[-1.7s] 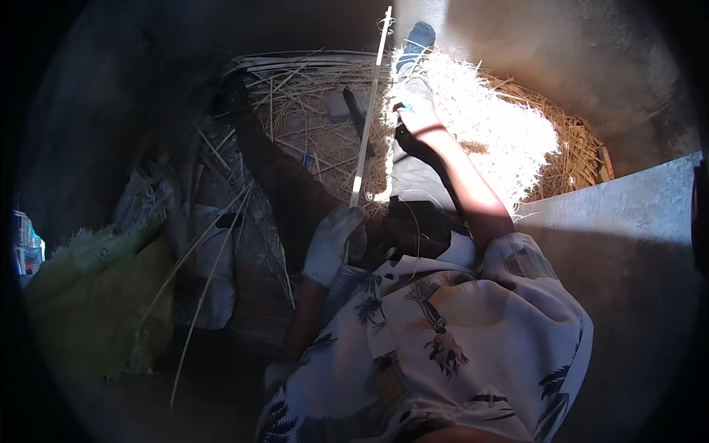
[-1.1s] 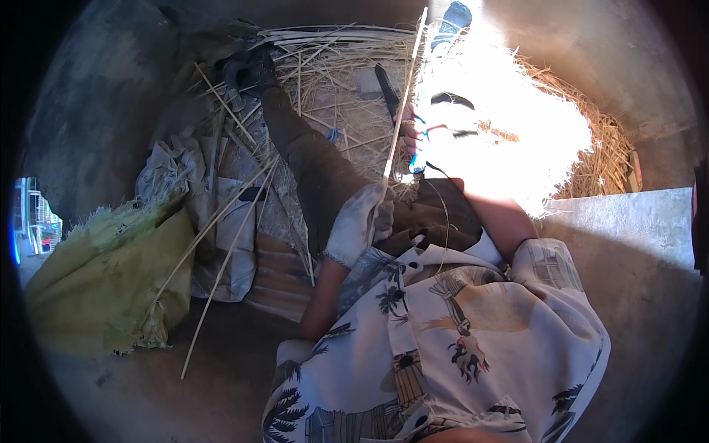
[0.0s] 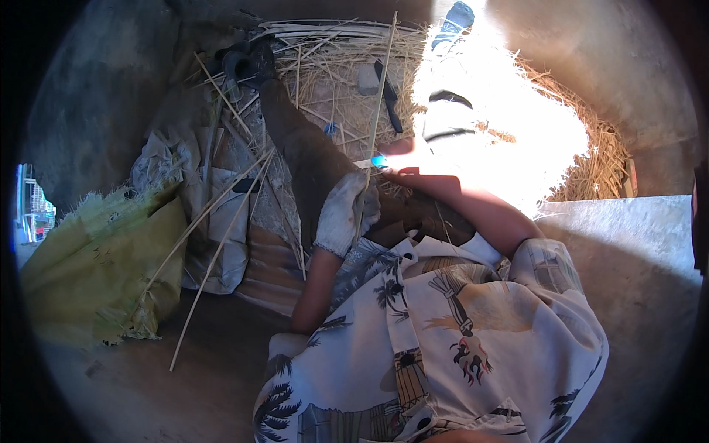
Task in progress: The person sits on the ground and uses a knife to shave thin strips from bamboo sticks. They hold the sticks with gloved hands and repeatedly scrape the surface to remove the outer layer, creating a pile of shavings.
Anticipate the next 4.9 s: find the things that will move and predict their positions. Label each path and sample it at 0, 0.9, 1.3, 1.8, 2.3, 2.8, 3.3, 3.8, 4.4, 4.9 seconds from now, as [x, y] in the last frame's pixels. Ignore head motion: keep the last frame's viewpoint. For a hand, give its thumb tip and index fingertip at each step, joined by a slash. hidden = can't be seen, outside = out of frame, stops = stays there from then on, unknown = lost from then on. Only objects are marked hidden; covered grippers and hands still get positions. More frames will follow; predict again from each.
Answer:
long thin bamboo strip: [376, 124] [375, 117] [363, 117] [338, 126] [376, 109] [366, 120] [381, 112] [348, 108] [363, 108] [369, 113]
blue utility knife: [390, 161] [397, 147] [386, 146] [372, 153] [391, 172] [380, 175] [392, 175] [373, 180] [377, 147] [380, 153]
left hand: [362, 178]/[365, 183] [371, 179]/[376, 180] [362, 182]/[364, 176] [337, 183]/[348, 181] [366, 180]/[372, 179] [358, 195]/[365, 192] [371, 186]/[372, 183] [347, 193]/[351, 189] [362, 212]/[366, 194] [362, 206]/[369, 189]
right hand: [379, 162]/[382, 167] [386, 154]/[395, 151] [384, 156]/[391, 151] [368, 160]/[373, 157] [384, 181]/[393, 175] [380, 186]/[385, 182] [389, 186]/[392, 181] [369, 188]/[372, 178] [366, 152]/[371, 159] [369, 154]/[376, 159]

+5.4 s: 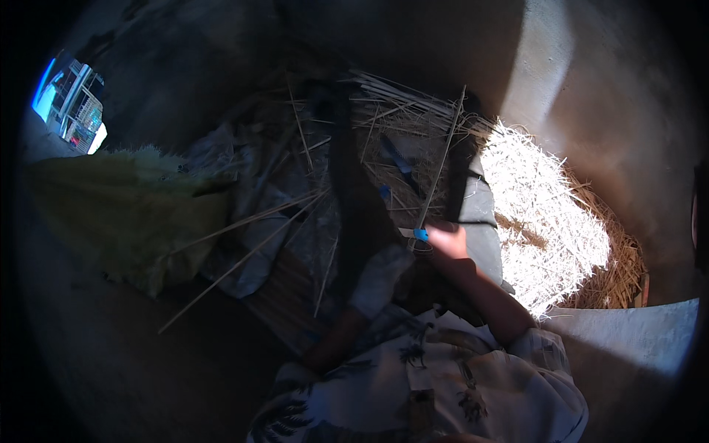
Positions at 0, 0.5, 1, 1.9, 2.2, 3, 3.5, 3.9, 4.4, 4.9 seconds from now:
long thin bamboo strip: [432, 188] [437, 184] [440, 171] [464, 173] [498, 188] [505, 184] [510, 184] [496, 181] [493, 184] [453, 154]
blue utility knife: [428, 236] [435, 232] [437, 233] [462, 222] [530, 135] [536, 162] [549, 148] [529, 161] [494, 226] [474, 179]
left hand: [401, 269]/[412, 259] [400, 271]/[412, 259] [408, 269]/[416, 256] [422, 280]/[429, 268] [445, 291]/[445, 281] [448, 289]/[445, 278] [439, 298]/[439, 285] [431, 291]/[430, 282] [436, 287]/[435, 280] [419, 274]/[417, 268]
right hand: [418, 233]/[420, 232] [422, 233]/[433, 233] [423, 230]/[428, 225] [458, 219]/[463, 213] [524, 139]/[525, 139] [529, 159]/[531, 157] [542, 140]/[544, 136] [527, 161]/[531, 158] [495, 218]/[497, 218] [476, 169]/[481, 166]

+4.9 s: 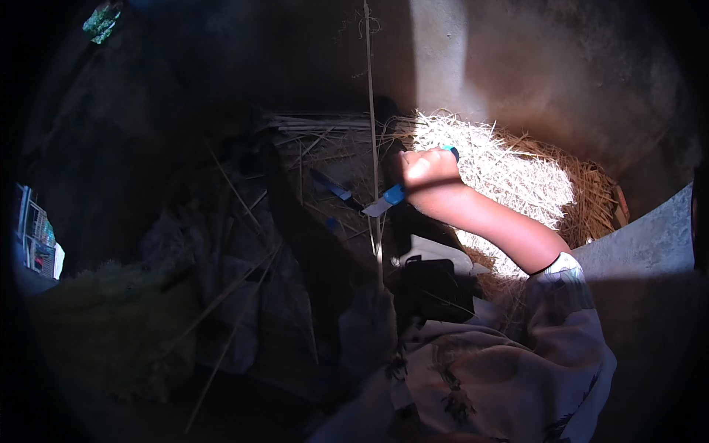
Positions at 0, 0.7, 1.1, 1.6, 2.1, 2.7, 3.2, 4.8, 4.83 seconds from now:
long thin bamboo strip: [376, 172] [402, 183] [403, 191] [424, 192] [432, 189] [424, 189] [428, 189] [399, 200] [397, 202]
blue utility knife: [405, 186] [420, 81] [432, 149] [453, 119] [463, 145] [443, 196] [457, 134] [441, 179] [440, 185]
left hand: [388, 297]/[383, 292] [400, 299]/[392, 296] [399, 296]/[391, 293] [411, 303]/[406, 300] [412, 306]/[409, 301] [408, 312]/[412, 297] [411, 319]/[410, 308] [378, 297]/[389, 303] [378, 295]/[389, 302]
right hand: [404, 175]/[407, 170] [421, 84]/[421, 84] [426, 156]/[431, 151] [450, 126]/[454, 124] [458, 150]/[464, 147] [445, 197]/[447, 193] [459, 138]/[458, 137] [422, 176]/[419, 152] [422, 181]/[416, 161]

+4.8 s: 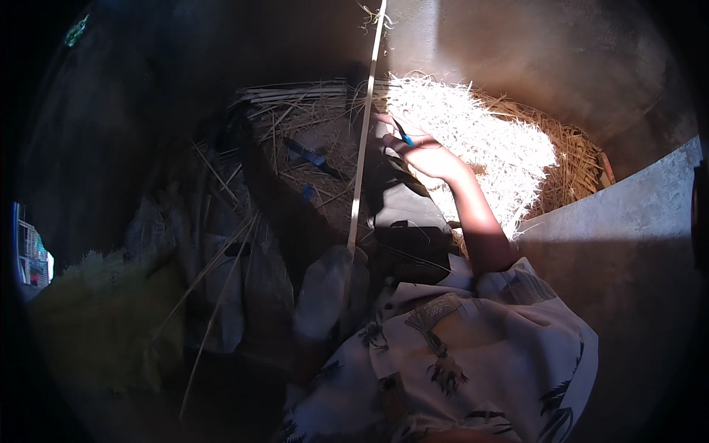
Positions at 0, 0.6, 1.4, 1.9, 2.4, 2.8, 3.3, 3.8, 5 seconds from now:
long thin bamboo strip: [361, 157] [344, 161] [364, 163] [416, 154] [406, 157] [399, 156] [395, 165] [405, 170] [397, 150]
blue utility knife: [409, 141] [368, 186] [388, 150] [459, 56] [439, 95] [430, 101] [427, 117] [455, 59] [433, 85]
left hand: [347, 256]/[359, 262] [350, 252]/[345, 243] [366, 246]/[359, 246] [387, 269]/[382, 270] [383, 279]/[380, 274] [380, 278]/[377, 275] [379, 275]/[374, 275] [382, 285]/[376, 282] [376, 281]/[378, 274]
right hand: [389, 136]/[382, 118] [367, 175]/[371, 174] [383, 153]/[384, 152] [452, 54]/[456, 57] [434, 101]/[437, 100] [429, 102]/[431, 101] [424, 113]/[428, 107] [451, 57]/[452, 58] [425, 94]/[430, 93]

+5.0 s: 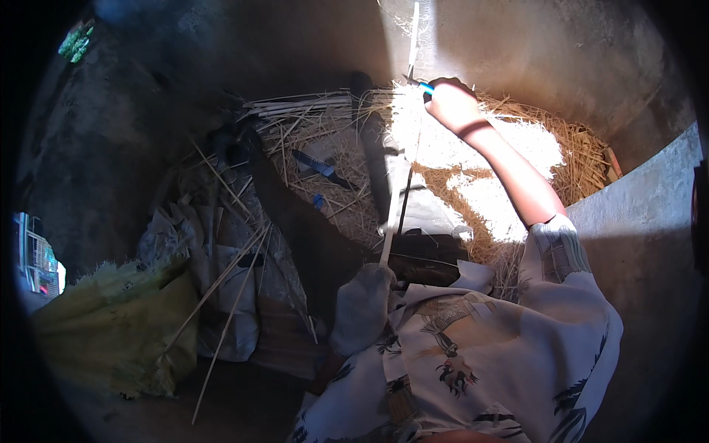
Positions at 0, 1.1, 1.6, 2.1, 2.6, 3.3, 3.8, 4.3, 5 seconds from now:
long thin bamboo strip: [402, 161] [392, 166] [415, 164] [393, 156] [399, 155] [411, 163] [407, 158] [430, 170] [380, 148]
blue utility knife: [435, 93] [419, 124] [451, 74] [421, 150] [426, 124] [442, 58] [432, 105] [463, 40] [395, 28]
left hand: [385, 287]/[388, 280] [385, 291]/[387, 282] [395, 302]/[396, 295] [389, 300]/[388, 294] [390, 299]/[390, 291] [393, 301]/[392, 295] [394, 299]/[393, 290] [398, 309]/[399, 300] [378, 293]/[378, 294]
right hand: [429, 103]/[433, 101] [420, 125]/[421, 123] [447, 82]/[450, 85] [419, 132]/[428, 130] [428, 116]/[430, 109] [438, 70]/[440, 71] [430, 81]/[431, 83] [447, 66]/[450, 68] [391, 36]/[393, 35]

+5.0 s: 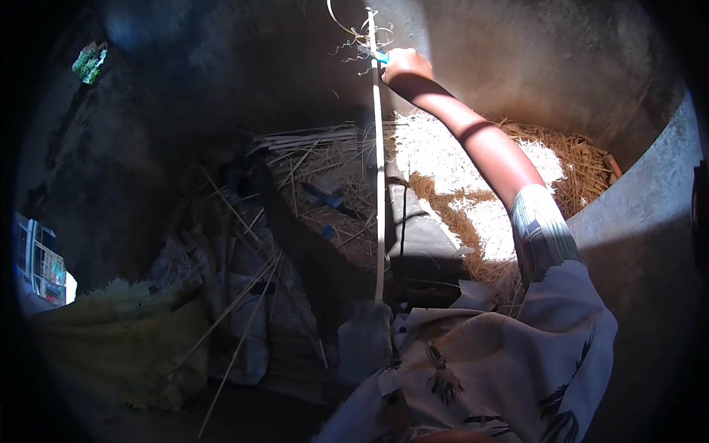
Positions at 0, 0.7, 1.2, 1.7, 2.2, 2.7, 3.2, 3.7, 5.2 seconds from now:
long thin bamboo strip: [381, 177] [394, 186] [380, 189] [397, 195] [381, 179] [392, 160] [426, 161] [426, 185] [205, 153]
blue utility knife: [391, 62] [415, 134] [406, 124] [430, 66] [406, 164] [409, 136] [452, 79] [475, 47] [364, 258]
left hand: [383, 312]/[383, 314] [395, 322]/[393, 315] [380, 326]/[380, 322] [386, 330]/[384, 326] [364, 267]/[379, 276] [385, 273]/[395, 294] [408, 316]/[401, 310] [381, 317]/[380, 315] [238, 151]/[221, 155]
right hand: [388, 71]/[390, 69] [417, 135]/[417, 127] [403, 131]/[405, 126] [419, 65]/[420, 65] [394, 161]/[400, 156] [407, 133]/[404, 133] [445, 84]/[446, 85] [459, 57]/[465, 57] [353, 221]/[363, 217]

